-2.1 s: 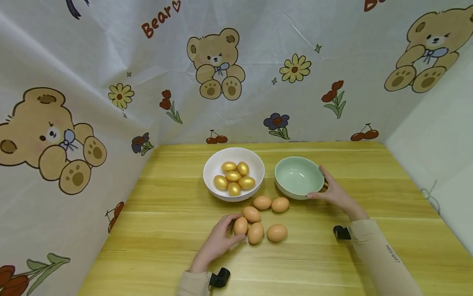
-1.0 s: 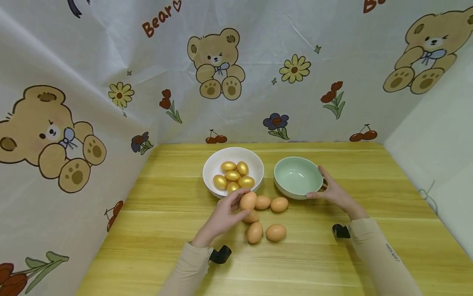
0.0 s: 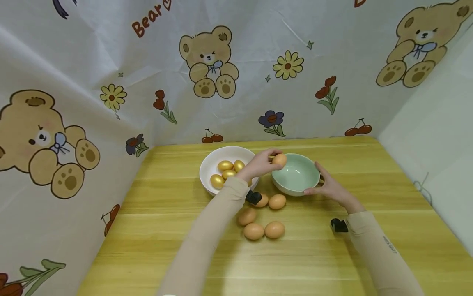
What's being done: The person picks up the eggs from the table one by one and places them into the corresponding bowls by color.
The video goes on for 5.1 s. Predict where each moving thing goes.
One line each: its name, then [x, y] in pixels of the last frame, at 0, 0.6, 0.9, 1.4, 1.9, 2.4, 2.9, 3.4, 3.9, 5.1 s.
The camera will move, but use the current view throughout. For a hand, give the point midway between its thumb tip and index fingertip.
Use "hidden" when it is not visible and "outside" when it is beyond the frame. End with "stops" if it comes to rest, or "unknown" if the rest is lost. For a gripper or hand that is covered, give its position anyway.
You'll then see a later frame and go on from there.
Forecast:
brown egg: [279, 160] [290, 170] [290, 176] [290, 178] [289, 180] [285, 176] stops
brown egg: [253, 231] [253, 231] [253, 231] [253, 231] [253, 231] [253, 231] [253, 231] [253, 231] [253, 242] [257, 242]
left hand: [287, 159] [296, 172] [297, 178] [296, 179] [296, 178] [296, 174] [281, 197] [264, 233] [261, 246] [265, 247]

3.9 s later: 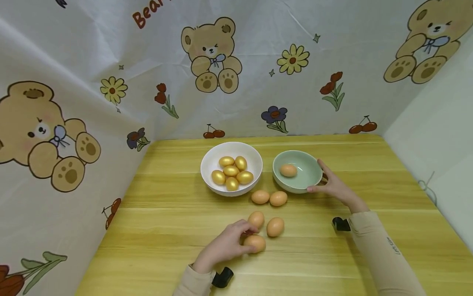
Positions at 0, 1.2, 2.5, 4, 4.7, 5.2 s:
brown egg: [254, 243] [258, 243] [274, 173] hidden hidden hidden
left hand: [262, 243] [266, 244] [282, 172] [300, 173] [299, 180] [303, 175]

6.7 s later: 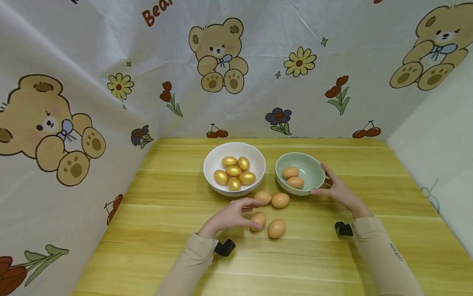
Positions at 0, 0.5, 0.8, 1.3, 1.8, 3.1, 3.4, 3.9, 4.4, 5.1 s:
brown egg: [257, 221] [257, 222] [257, 220] [255, 219] [257, 217] [282, 171] [288, 170] stops
left hand: [265, 216] [265, 222] [265, 222] [265, 221] [266, 218] [292, 169] [296, 166] [300, 170] [299, 172] [299, 180]

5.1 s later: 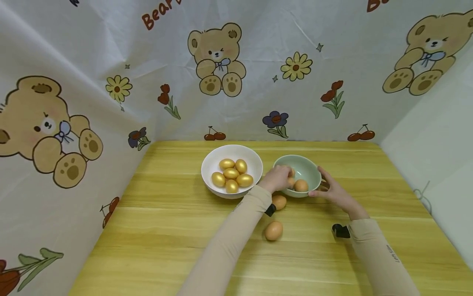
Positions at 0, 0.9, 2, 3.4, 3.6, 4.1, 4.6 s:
brown egg: [273, 231] [273, 231] [275, 230] [278, 211] [281, 198] [284, 178] [288, 172]
left hand: [296, 182] [289, 182] [281, 228] [286, 212] [289, 200] [292, 177] [296, 172]

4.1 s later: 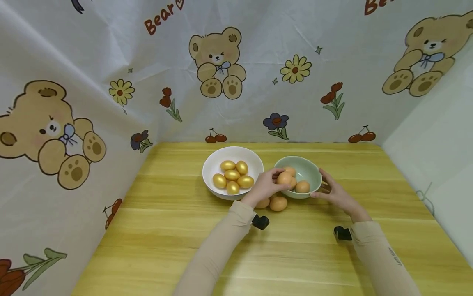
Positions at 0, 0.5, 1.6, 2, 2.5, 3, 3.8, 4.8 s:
left hand: [292, 178] [297, 174] [294, 173] [292, 174] [294, 175] [292, 178] [273, 198] [267, 200]

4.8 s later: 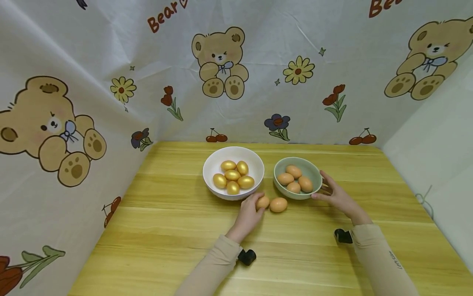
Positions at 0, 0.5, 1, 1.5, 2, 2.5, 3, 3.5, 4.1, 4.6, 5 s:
brown egg: [262, 203] [262, 204] [266, 202] [280, 184] [291, 173] [294, 175] stops
left hand: [267, 201] [267, 202] [272, 200] [286, 182] [297, 172] [301, 174] [303, 174] [301, 174] [291, 178] [285, 192] [283, 198]

